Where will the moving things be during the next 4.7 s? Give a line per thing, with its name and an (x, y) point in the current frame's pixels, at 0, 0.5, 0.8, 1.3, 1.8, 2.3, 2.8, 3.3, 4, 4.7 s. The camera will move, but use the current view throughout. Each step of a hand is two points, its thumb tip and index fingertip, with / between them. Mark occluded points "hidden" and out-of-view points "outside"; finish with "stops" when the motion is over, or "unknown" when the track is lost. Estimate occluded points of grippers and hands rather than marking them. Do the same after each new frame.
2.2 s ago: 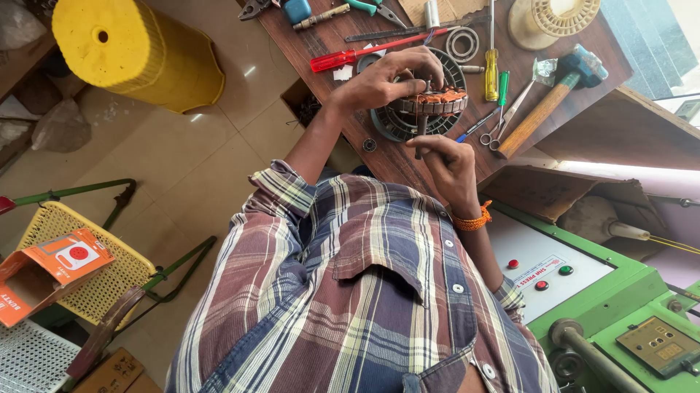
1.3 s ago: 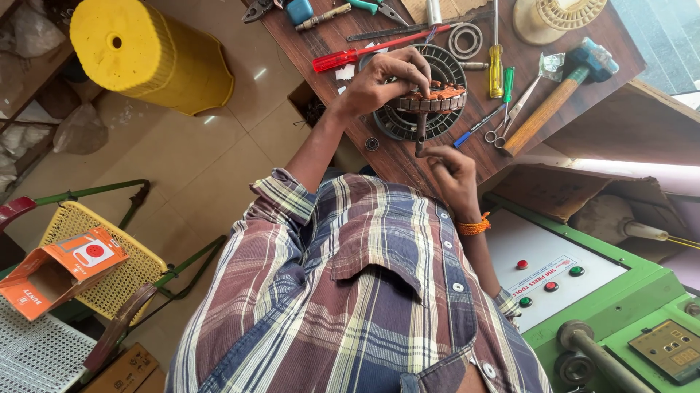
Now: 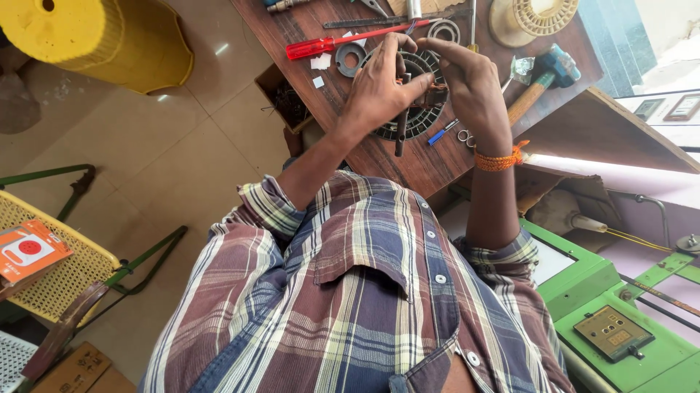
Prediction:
left hand: (426, 81)/(409, 50) (402, 91)/(408, 91) (408, 89)/(408, 92) (424, 117)/(422, 90) (428, 117)/(420, 91) (400, 91)/(405, 97) (406, 119)/(421, 80) (413, 117)/(411, 94) (416, 88)/(420, 89) (421, 121)/(410, 88)
right hand: (444, 63)/(425, 42) (420, 127)/(419, 124) (404, 138)/(401, 136) (454, 131)/(451, 128) (430, 55)/(434, 52) (421, 97)/(432, 98) (403, 131)/(407, 130) (444, 111)/(447, 106) (426, 85)/(436, 83) (435, 133)/(435, 134)

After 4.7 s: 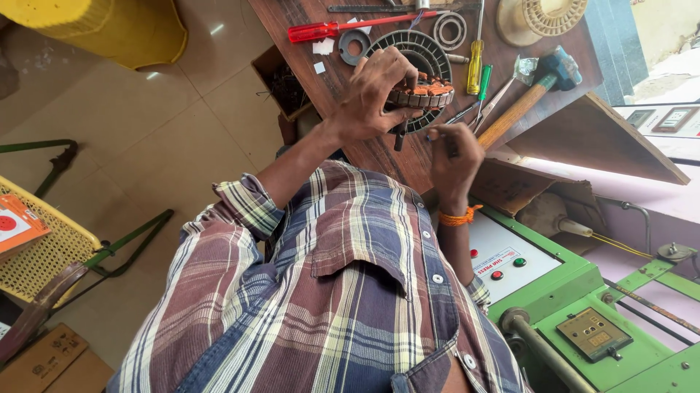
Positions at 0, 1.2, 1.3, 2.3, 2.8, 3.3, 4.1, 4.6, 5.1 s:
left hand: (421, 115)/(413, 80) (401, 82)/(410, 83) (401, 83)/(412, 83) (426, 101)/(417, 71) (405, 84)/(410, 87) (424, 114)/(418, 75) (428, 86)/(410, 75) (403, 82)/(407, 86) (419, 116)/(412, 80)
right hand: (434, 128)/(435, 129) (403, 115)/(410, 111) (400, 116)/(408, 115) (432, 67)/(443, 64) (420, 105)/(430, 107) (425, 125)/(424, 122) (433, 61)/(443, 62) (408, 112)/(417, 110) (436, 121)/(443, 120)

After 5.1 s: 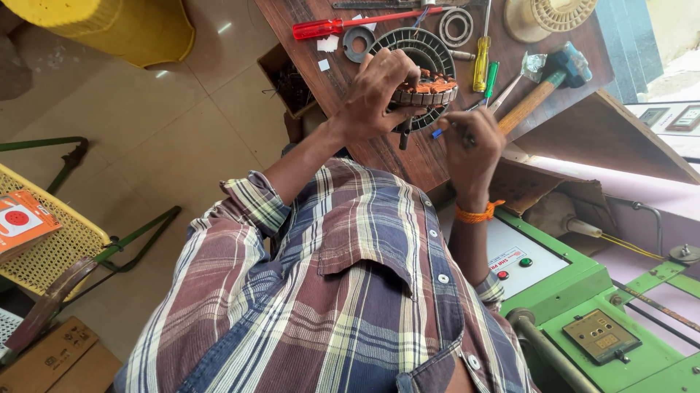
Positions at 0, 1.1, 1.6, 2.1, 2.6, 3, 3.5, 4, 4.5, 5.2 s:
left hand: (424, 113)/(417, 77) (401, 88)/(411, 84) (421, 116)/(416, 83) (429, 105)/(427, 78) (421, 74)/(425, 75) (415, 94)/(416, 80) (428, 107)/(421, 76) (433, 106)/(425, 74) (458, 80)/(428, 63) (409, 83)/(422, 82)
right hand: (442, 119)/(448, 118) (417, 108)/(427, 106) (419, 126)/(421, 125) (444, 58)/(450, 55) (437, 82)/(449, 81) (410, 118)/(411, 115) (452, 102)/(458, 100) (447, 52)/(450, 41) (453, 24)/(449, 8) (420, 119)/(420, 114)

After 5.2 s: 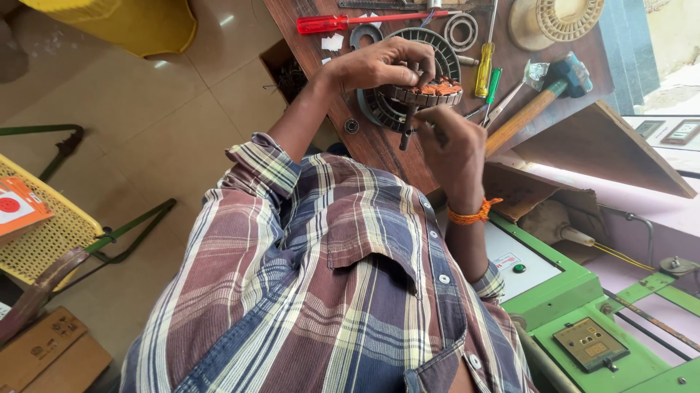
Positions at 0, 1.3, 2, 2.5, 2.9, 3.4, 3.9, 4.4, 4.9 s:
left hand: (411, 86)/(425, 85) (443, 78)/(440, 65) (424, 113)/(421, 79) (431, 109)/(423, 75) (438, 77)/(437, 63) (414, 84)/(422, 80) (428, 113)/(431, 87) (435, 106)/(438, 77) (419, 76)/(425, 79)
right hand: (421, 122)/(421, 117) (448, 66)/(460, 66) (425, 123)/(427, 123) (447, 77)/(451, 75) (447, 61)/(459, 63) (415, 113)/(424, 113) (446, 121)/(453, 122) (448, 58)/(460, 58) (437, 100)/(448, 99)

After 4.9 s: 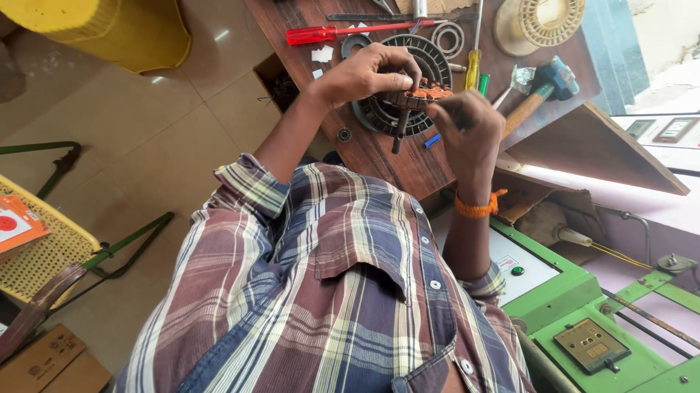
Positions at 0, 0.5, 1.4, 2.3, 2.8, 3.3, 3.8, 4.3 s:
left hand: (409, 84)/(415, 87) (405, 105)/(410, 88) (418, 110)/(417, 84) (415, 85)/(420, 87) (430, 117)/(426, 89) (425, 110)/(426, 85) (430, 81)/(433, 78) (417, 85)/(423, 86)
right hand: (427, 107)/(438, 106) (404, 129)/(405, 123) (442, 68)/(449, 66) (415, 120)/(423, 119) (443, 128)/(449, 124) (443, 61)/(449, 61) (438, 75)/(455, 75) (408, 121)/(415, 120)

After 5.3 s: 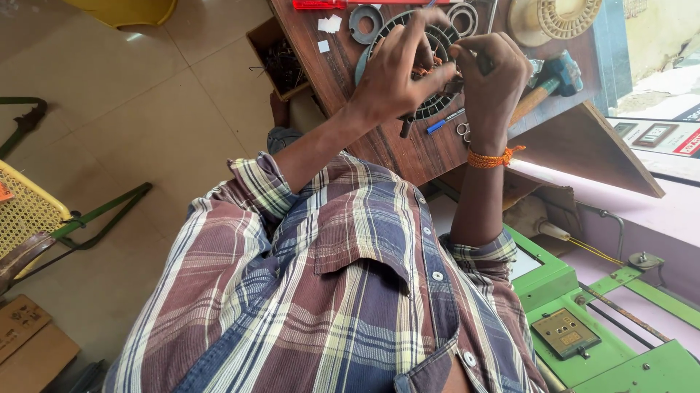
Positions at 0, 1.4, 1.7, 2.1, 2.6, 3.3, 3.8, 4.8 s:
left hand: (447, 72)/(442, 32) (427, 94)/(430, 68) (444, 70)/(440, 40) (425, 62)/(425, 65) (417, 67)/(424, 66) (429, 108)/(431, 60) (425, 95)/(428, 71) (424, 73)/(433, 71)
right hand: (457, 46)/(463, 46) (458, 85)/(460, 84) (453, 41)/(463, 43) (449, 61)/(460, 67) (445, 92)/(455, 88) (436, 122)/(434, 118) (451, 59)/(457, 57) (415, 101)/(422, 101)

